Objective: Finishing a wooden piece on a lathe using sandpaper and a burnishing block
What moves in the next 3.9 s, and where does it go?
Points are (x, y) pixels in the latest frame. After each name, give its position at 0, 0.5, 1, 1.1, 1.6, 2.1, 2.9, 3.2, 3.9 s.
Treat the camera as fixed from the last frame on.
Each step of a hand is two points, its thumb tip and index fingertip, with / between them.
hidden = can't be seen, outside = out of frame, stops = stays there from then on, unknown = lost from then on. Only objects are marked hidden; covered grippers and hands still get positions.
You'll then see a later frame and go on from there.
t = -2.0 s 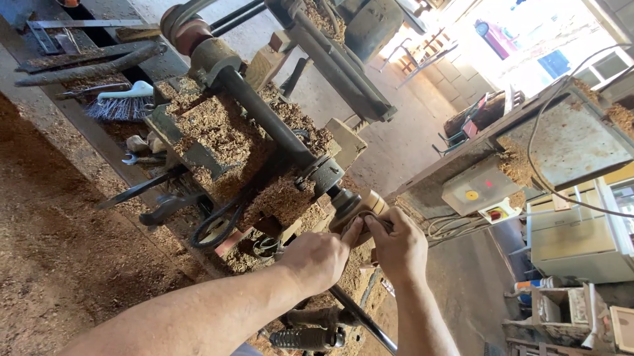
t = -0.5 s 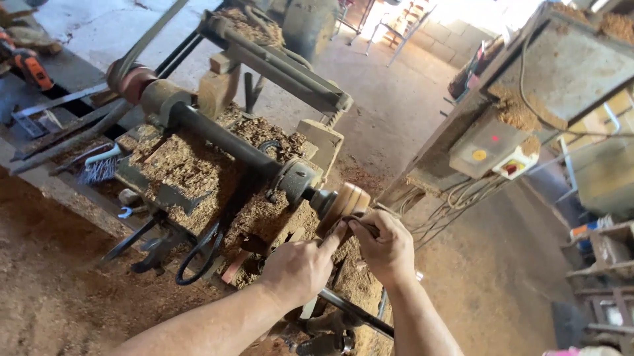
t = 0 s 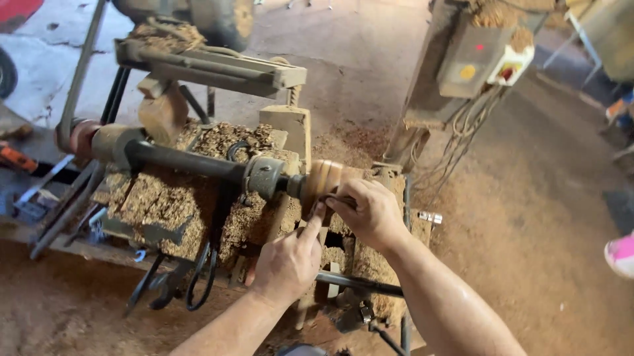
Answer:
folded brown sandpaper strip: (331, 203) (332, 200) (332, 201) (330, 200) (318, 200) (298, 201) (284, 200) (295, 200) (314, 199)
left hand: (316, 239)/(323, 214) (319, 240)/(324, 211) (318, 241)/(320, 219) (317, 241)/(320, 217) (307, 244)/(309, 205) (287, 242)/(296, 222) (274, 224)/(285, 257) (293, 240)/(294, 237) (303, 239)/(306, 236)
right hand: (333, 202)/(345, 206) (336, 202)/(351, 204) (332, 203)/(349, 204) (331, 203)/(347, 205) (322, 200)/(332, 201) (306, 197)/(319, 198) (296, 195)/(305, 199) (299, 199)/(305, 200) (321, 201)/(328, 198)

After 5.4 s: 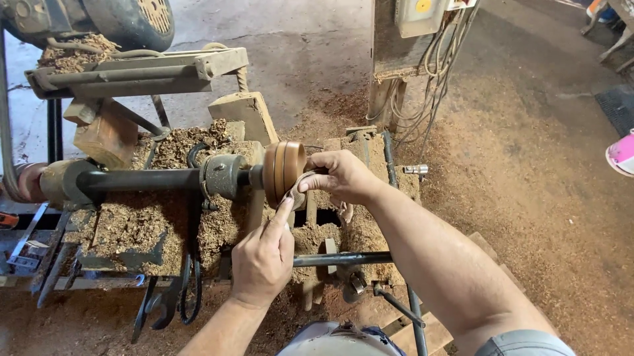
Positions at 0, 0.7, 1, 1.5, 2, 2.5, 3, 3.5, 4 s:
folded brown sandpaper strip: (300, 186) (294, 188) (299, 187) (296, 188) (310, 205) (372, 263) (368, 281) (370, 278) (353, 291)
left hand: (286, 228)/(288, 202) (285, 227)/(284, 200) (285, 228)/(287, 203) (283, 226)/(285, 202) (287, 236)/(293, 212) (366, 290)/(367, 263) (356, 332)/(362, 297) (364, 324)/(362, 298) (350, 335)/(352, 308)
right hand: (300, 189)/(301, 182) (298, 188)/(306, 176) (300, 186)/(300, 180) (298, 184)/(302, 183) (327, 199)/(342, 192) (407, 266)/(405, 268) (385, 264)/(381, 270) (382, 251)/(372, 235) (345, 312)/(363, 262)

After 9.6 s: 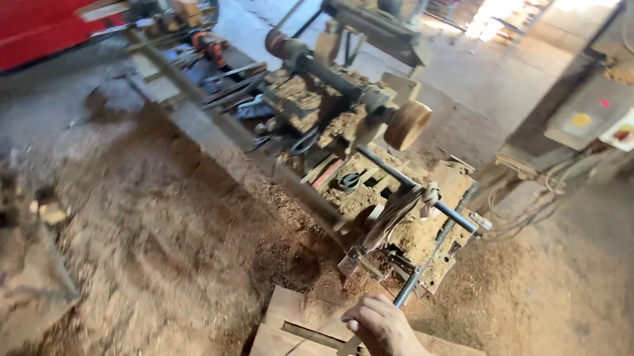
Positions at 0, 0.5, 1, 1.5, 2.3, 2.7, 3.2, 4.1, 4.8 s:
burnishing wire with wooden block handles: (349, 346) (339, 227) (396, 148) (412, 107) (408, 117) (409, 117) (409, 118) (406, 123) (406, 125)
right hand: (348, 324)/(343, 320) (359, 218)/(354, 201) (443, 107)/(444, 98) (445, 94)/(447, 86) (427, 110)/(426, 105) (427, 107)/(425, 106) (424, 108)/(421, 110) (416, 119)/(416, 117) (419, 126)/(414, 127)

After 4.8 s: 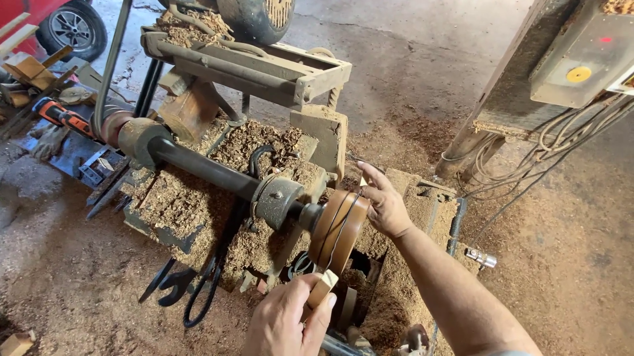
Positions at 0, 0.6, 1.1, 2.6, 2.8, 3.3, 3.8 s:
right hand: (364, 196)/(355, 202) (352, 201)/(350, 201) (365, 178)/(361, 171) (352, 198)/(348, 191) (348, 198)/(345, 193) stops

